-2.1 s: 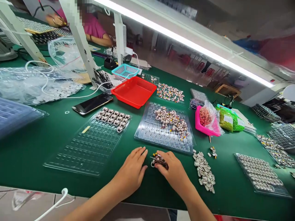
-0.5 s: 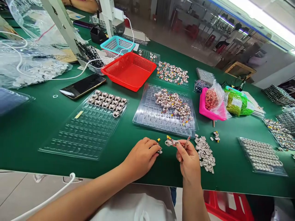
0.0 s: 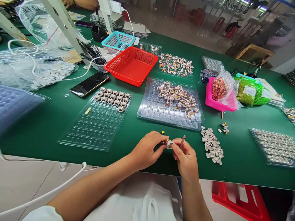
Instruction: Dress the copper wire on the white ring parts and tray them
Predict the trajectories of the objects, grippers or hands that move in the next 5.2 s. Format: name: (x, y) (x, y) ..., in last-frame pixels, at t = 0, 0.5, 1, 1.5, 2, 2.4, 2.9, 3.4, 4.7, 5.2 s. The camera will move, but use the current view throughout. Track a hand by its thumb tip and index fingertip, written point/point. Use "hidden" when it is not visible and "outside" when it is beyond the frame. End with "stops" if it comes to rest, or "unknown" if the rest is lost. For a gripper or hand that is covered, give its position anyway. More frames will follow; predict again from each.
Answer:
metal tweezers: (182, 142) (186, 143) (188, 142) (189, 143) (191, 144) (193, 146) (181, 153) (177, 148) (175, 156) (175, 152)
white ring part with copper wire: (170, 144) (173, 143) (176, 147) (178, 147) (179, 147) (181, 150) (171, 154) (169, 153) (169, 151) (168, 150)
small bunch of wired white ring parts: (164, 140) (166, 139) (168, 145) (170, 145) (168, 143) (161, 138) stops
left hand: (164, 145)/(170, 140) (168, 144)/(173, 142) (171, 149)/(179, 143) (170, 146)/(179, 142) (169, 144)/(175, 143) (172, 149)/(179, 141) (167, 153)/(170, 150) (167, 151)/(169, 150) (165, 150)/(170, 148) (165, 150)/(171, 147)
right hand: (173, 144)/(171, 144) (178, 143)/(175, 145) (181, 144)/(177, 145) (181, 145)/(178, 146) (184, 146)/(180, 146) (186, 147)/(182, 149) (173, 156)/(171, 156) (171, 152)/(168, 153) stops

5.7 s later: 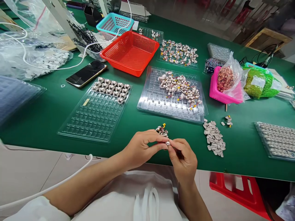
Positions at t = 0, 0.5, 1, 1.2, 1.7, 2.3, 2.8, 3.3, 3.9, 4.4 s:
metal tweezers: (179, 152) (179, 156) (180, 164) (180, 166) (176, 157) (174, 167) (178, 152) (176, 149) (177, 145) (180, 147)
white ring part with copper wire: (168, 144) (166, 148) (163, 159) (162, 160) (166, 154) (167, 153) (164, 148) (165, 148) stops
left hand: (166, 146)/(172, 143) (166, 150)/(169, 147) (166, 167)/(161, 153) (165, 169)/(160, 155) (166, 153)/(168, 153) (169, 156)/(169, 147) (170, 150)/(168, 147) (164, 148)/(168, 150) (173, 145)/(170, 143) (173, 147)/(170, 144)
right hand: (170, 148)/(168, 144) (168, 152)/(165, 148) (166, 161)/(162, 157) (165, 161)/(160, 159) (174, 153)/(165, 149) (175, 154)/(167, 151) (169, 151)/(169, 146) (171, 150)/(169, 154) (169, 148)/(168, 151) (170, 149)/(169, 148)

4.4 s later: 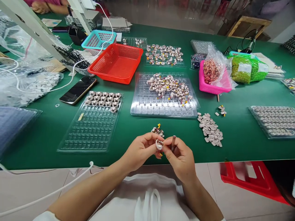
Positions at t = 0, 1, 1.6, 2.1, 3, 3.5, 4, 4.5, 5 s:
metal tweezers: (173, 144) (167, 137) (165, 133) (165, 132) (168, 141) (163, 146) (165, 141) (165, 140) (163, 145)
white ring part with copper wire: (159, 145) (161, 140) (159, 138) (159, 139) (158, 138) (158, 139) (157, 140) stops
left hand: (165, 144)/(164, 143) (160, 144)/(164, 141) (156, 143)/(160, 141) (154, 142)/(158, 141) (157, 143)/(159, 141) stops
right hand: (163, 147)/(163, 146) (161, 142)/(162, 144) (160, 139)/(160, 142) (161, 138)/(160, 141) (160, 140)/(159, 143) (162, 146)/(156, 146) (160, 143)/(159, 144) (159, 142)/(159, 145) (161, 145)/(156, 146)

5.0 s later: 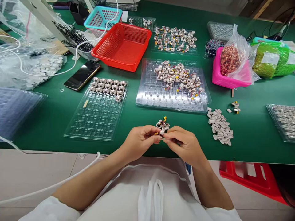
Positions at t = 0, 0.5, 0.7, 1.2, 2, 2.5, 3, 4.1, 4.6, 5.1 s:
metal tweezers: (170, 139) (169, 139) (167, 141) (164, 145) (171, 135) (165, 142) (165, 148) (205, 143) (199, 149) (193, 149)
white ring part with copper wire: (162, 133) (161, 134) (161, 134) (161, 134) (162, 136) (161, 135) (165, 135) (162, 140) (161, 136) (161, 136)
right hand: (167, 140)/(162, 140) (167, 140)/(162, 141) (167, 141)/(161, 142) (167, 143)/(160, 141) (164, 138)/(163, 141) (165, 143)/(160, 144) (170, 144)/(162, 141) (192, 139)/(182, 134) (195, 150)/(190, 143) (187, 150)/(185, 144)

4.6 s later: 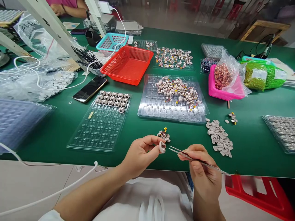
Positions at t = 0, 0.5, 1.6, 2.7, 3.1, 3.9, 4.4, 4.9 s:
metal tweezers: (198, 161) (193, 160) (196, 157) (179, 147) (180, 149) (182, 152) (183, 156) (178, 147)
white ring part with copper wire: (162, 147) (161, 147) (161, 149) (168, 152) (167, 156) (166, 158) (165, 162) (167, 155)
left hand: (166, 148)/(166, 145) (163, 147)/(166, 144) (162, 149)/(165, 151) (165, 152)/(173, 147) (165, 154)/(175, 151) (165, 156)/(174, 155) (165, 159)/(175, 158) (167, 154)/(175, 149)
right hand: (194, 161)/(189, 154) (187, 162)/(184, 155) (195, 156)/(186, 155) (168, 149)/(170, 152) (166, 153)/(172, 153) (167, 157)/(173, 156) (166, 161)/(172, 160) (167, 152)/(172, 154)

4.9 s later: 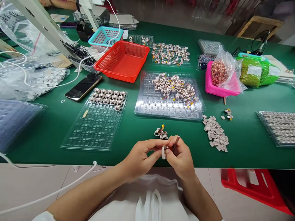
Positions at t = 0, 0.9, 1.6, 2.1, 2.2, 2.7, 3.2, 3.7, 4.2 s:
metal tweezers: (176, 144) (171, 140) (177, 146) (176, 142) (177, 142) (174, 149) (179, 144) (187, 145) (191, 150)
white ring part with copper wire: (164, 152) (161, 147) (163, 146) (166, 146) (166, 147) (162, 151) (165, 148) (161, 146) (157, 145)
left hand: (164, 151)/(172, 146) (164, 145)/(168, 143) (162, 145)/(167, 141) (164, 147)/(170, 142) (165, 147)/(170, 143) (162, 153)/(163, 147) (167, 150)/(167, 145) (165, 146)/(163, 143) (162, 145)/(159, 144)
right hand: (164, 149)/(170, 150) (161, 149)/(162, 149) (166, 147)/(166, 150) (168, 146)/(169, 150) (167, 147)/(169, 149) (163, 152)/(162, 151) (167, 147)/(167, 147) (179, 143)/(171, 146) (199, 152)/(186, 147)

